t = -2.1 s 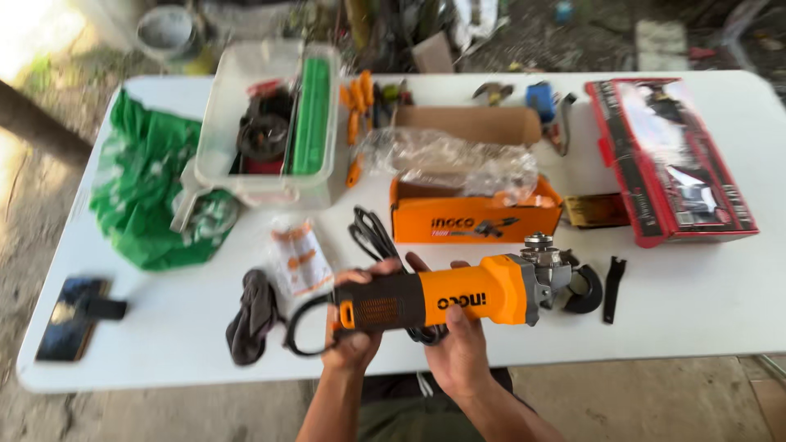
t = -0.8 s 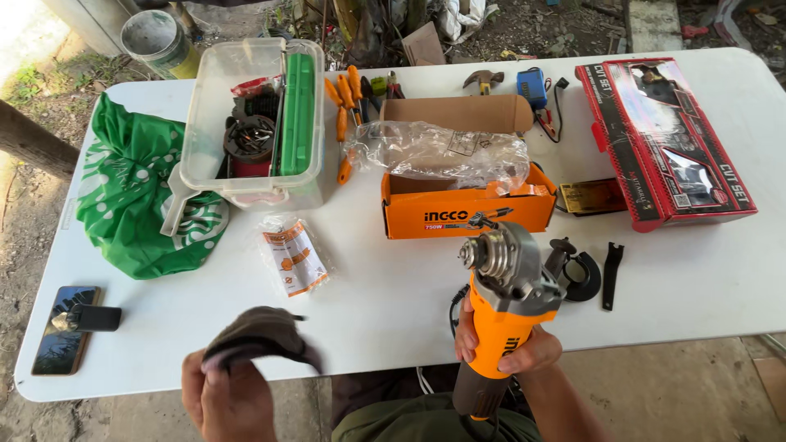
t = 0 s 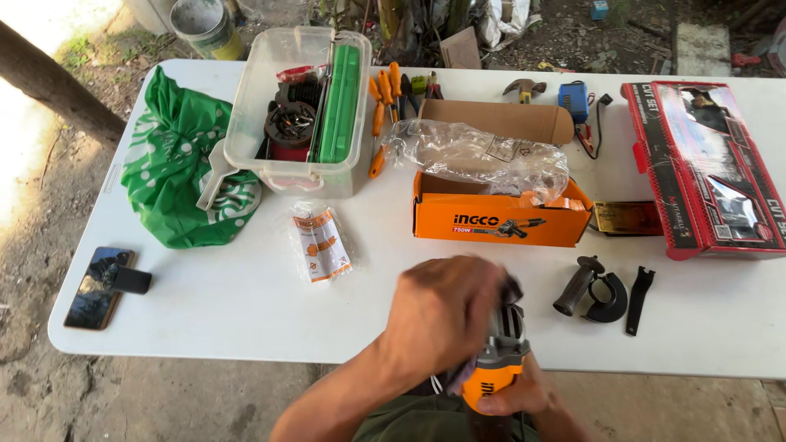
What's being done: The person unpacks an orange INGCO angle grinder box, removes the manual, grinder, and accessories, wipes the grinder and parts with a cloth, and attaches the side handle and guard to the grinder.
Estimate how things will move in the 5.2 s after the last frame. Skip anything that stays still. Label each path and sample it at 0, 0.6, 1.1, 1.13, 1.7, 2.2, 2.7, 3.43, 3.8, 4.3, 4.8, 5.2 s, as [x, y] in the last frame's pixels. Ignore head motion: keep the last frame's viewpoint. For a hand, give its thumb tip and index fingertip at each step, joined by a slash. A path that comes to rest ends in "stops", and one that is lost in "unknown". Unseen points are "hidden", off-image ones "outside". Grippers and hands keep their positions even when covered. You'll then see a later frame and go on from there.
orange INGCO angle grinder: [494, 374] [508, 354] [499, 379] [500, 379] [500, 368] [491, 378] [468, 375] [476, 381] [510, 353] [522, 359] [531, 379] [525, 393]
dark gray and purple cloth: [497, 301] [410, 291] [470, 314] [470, 314] [456, 307] [433, 338] [472, 266] [442, 301] [427, 293] [474, 284] [480, 285] [485, 301]
round metal flange nut: [487, 274] [473, 285] hidden hidden hidden hidden hidden hidden [526, 292] [542, 288] [575, 335] [563, 351]
left hand: [490, 272]/[491, 271] [371, 277]/[406, 255] [470, 282]/[469, 270] [465, 275]/[469, 269] [474, 311]/[466, 277] [437, 259]/[444, 295] [477, 310]/[478, 300] [416, 276]/[459, 284] [390, 279]/[407, 268] [471, 320]/[489, 300] [480, 309]/[478, 288] [501, 342]/[496, 312]
right hand: [489, 406]/[472, 362] [517, 394]/[474, 331] [497, 414]/[468, 374] [498, 414]/[467, 373] [503, 406]/[469, 356] [488, 410]/[459, 349] [448, 407]/[444, 372] [483, 378]/[465, 356] [566, 336]/[485, 320] [577, 336]/[495, 327] [572, 357]/[500, 355] [563, 367]/[490, 363]

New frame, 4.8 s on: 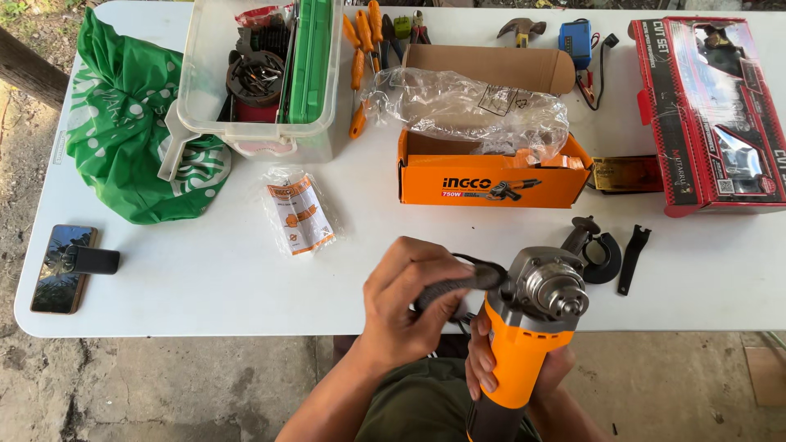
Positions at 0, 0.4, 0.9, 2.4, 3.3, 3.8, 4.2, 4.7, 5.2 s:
orange INGCO angle grinder: [521, 350] [514, 364] [538, 362] [497, 229] [479, 251] [470, 273] [490, 225] [490, 227] [483, 237]
dark gray and purple cloth: [454, 285] [469, 297] [441, 269] [434, 223] [450, 198] [462, 201] [366, 271] [401, 246] [447, 213]
round metal flange nut: [566, 303] [553, 320] [604, 324] hidden hidden hidden hidden hidden hidden
left hand: [464, 287]/[461, 267] [488, 321]/[481, 289] [454, 269]/[446, 254] [467, 124]/[477, 144] [482, 210]/[474, 173] [490, 218]/[496, 174] [479, 256]/[487, 228] [473, 248]/[472, 232] [464, 215]/[466, 199]
right hand: [563, 326]/[488, 326] [553, 336]/[478, 335] [550, 348]/[499, 352] [474, 253]/[503, 213] [447, 251]/[487, 219] [445, 295]/[440, 265] [455, 252]/[483, 219] [468, 243]/[507, 216] [462, 247]/[497, 217]

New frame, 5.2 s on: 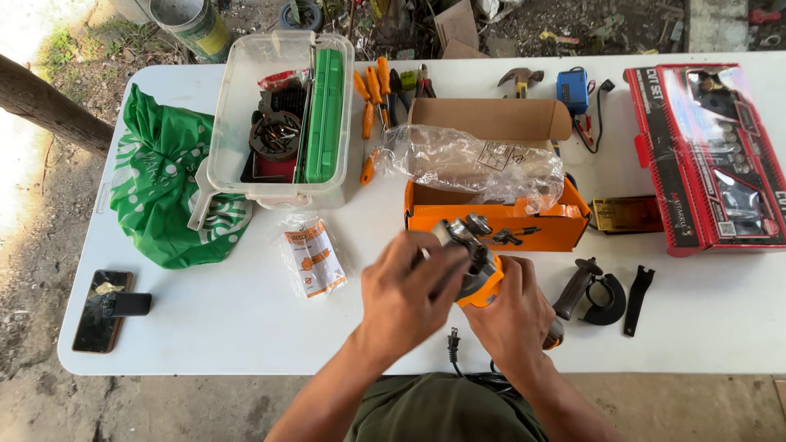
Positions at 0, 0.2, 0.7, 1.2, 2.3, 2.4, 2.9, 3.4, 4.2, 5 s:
orange INGCO angle grinder: [484, 280] [476, 283] [484, 303] [490, 329] [536, 369] [527, 375] [490, 353] [495, 321] [468, 318] [524, 320]
dark gray and purple cloth: [442, 268] [459, 236] [409, 259] [421, 305] [418, 274] [414, 286] [406, 344] [347, 309] [394, 275] [431, 273]
left hand: [459, 269]/[459, 255] [472, 257]/[472, 250] [429, 278]/[445, 260] [442, 295]/[443, 277] [508, 340]/[523, 273] [512, 327]/[514, 274] [488, 293]/[479, 299] [430, 296]/[418, 292] [396, 274]/[405, 278] [452, 268]/[433, 259]
right hand: [464, 289]/[497, 261] [465, 294]/[488, 262] [462, 315]/[491, 282] [489, 337]/[500, 292] [575, 402]/[505, 369] [564, 405]/[498, 366] [488, 388]/[493, 306] [487, 324]/[463, 296] [469, 349]/[465, 294] [564, 276]/[487, 282]

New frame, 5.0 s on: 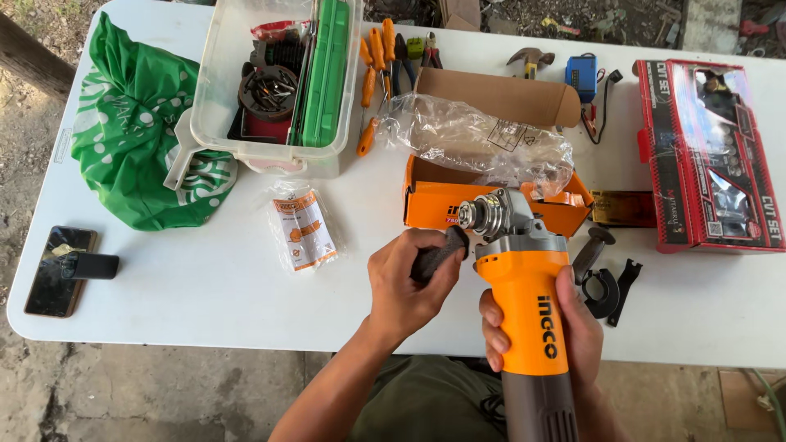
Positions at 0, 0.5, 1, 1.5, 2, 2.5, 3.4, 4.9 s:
orange INGCO angle grinder: [528, 309] [526, 312] [537, 325] [532, 328] [527, 323] [526, 325] [515, 320] [515, 338]
dark gray and purple cloth: [438, 255] [459, 253] [432, 263] [459, 262] [445, 270] [432, 278] [430, 259] [441, 273]
round metal flange nut: [468, 215] [465, 215] [464, 228] [464, 232] [461, 234] [458, 234] [463, 240] [484, 272]
left hand: [460, 251]/[442, 240] [469, 252]/[460, 241] [440, 260]/[437, 250] [469, 267]/[468, 257] [450, 269]/[459, 259] [460, 267]/[461, 259] [449, 267]/[460, 214] [455, 297]/[479, 240]
right hand: [574, 269]/[493, 269] [574, 269]/[491, 270] [582, 278]/[473, 289] [582, 285]/[480, 292] [572, 284]/[471, 294] [574, 286]/[479, 291] [516, 280]/[488, 331] [524, 309]/[487, 353]

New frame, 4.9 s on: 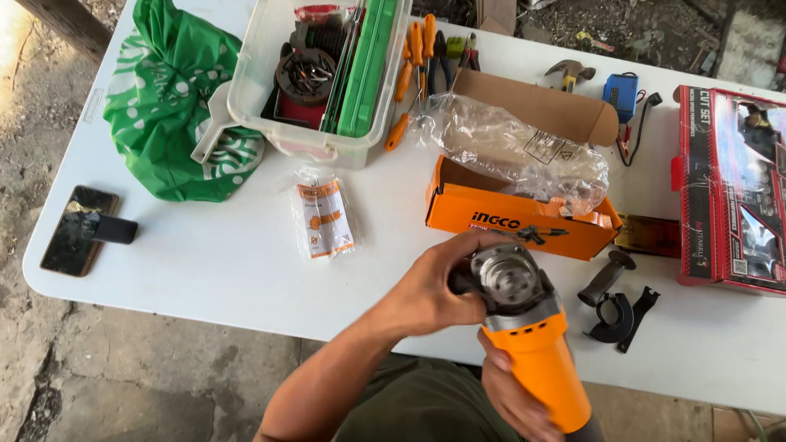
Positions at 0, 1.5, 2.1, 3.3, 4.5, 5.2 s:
orange INGCO angle grinder: [536, 350] [508, 363] [509, 338] [500, 349] [507, 336] [534, 345]
dark gray and purple cloth: [464, 277] [441, 278] [450, 289] [442, 291] [400, 254] [472, 303]
round metal flange nut: [508, 281] [512, 275] [493, 264] [473, 280] [486, 267] [567, 269]
left hand: [477, 304]/[506, 248] [471, 267]/[486, 259] [463, 294]/[494, 248] [462, 293]/[452, 238] [420, 247]/[409, 219] [471, 303]/[481, 286]
right hand: [546, 322]/[506, 362] [543, 349]/[468, 372] [510, 341]/[486, 325] [494, 351]/[475, 332] [504, 339]/[484, 318] [565, 346]/[490, 334]

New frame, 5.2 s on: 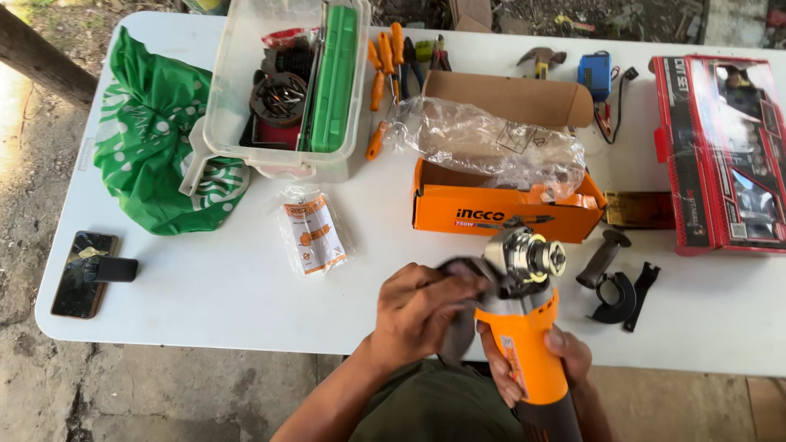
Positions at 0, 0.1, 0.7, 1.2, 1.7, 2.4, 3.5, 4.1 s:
orange INGCO angle grinder: [526, 338] [530, 340] [753, 232] [508, 271] [509, 274] [462, 278] [465, 281] [471, 278]
dark gray and purple cloth: [459, 301] [446, 286] [397, 265] [385, 252] stops
round metal flange nut: [551, 258] [563, 255] hidden hidden [546, 272] [543, 276] [543, 281] [523, 255]
left hand: [457, 301]/[463, 283] [436, 288]/[450, 272] [378, 239]/[368, 217] [403, 301]/[407, 273] [499, 286]/[507, 257] [544, 288]/[543, 258] [549, 300]/[544, 262] [538, 267]/[530, 251]
right hand: [554, 336]/[482, 331] [565, 332]/[487, 329] outside/[767, 152] [526, 262]/[524, 244] [486, 275]/[484, 266] [521, 305]/[522, 307] [529, 300]/[549, 277] [566, 293]/[594, 284]

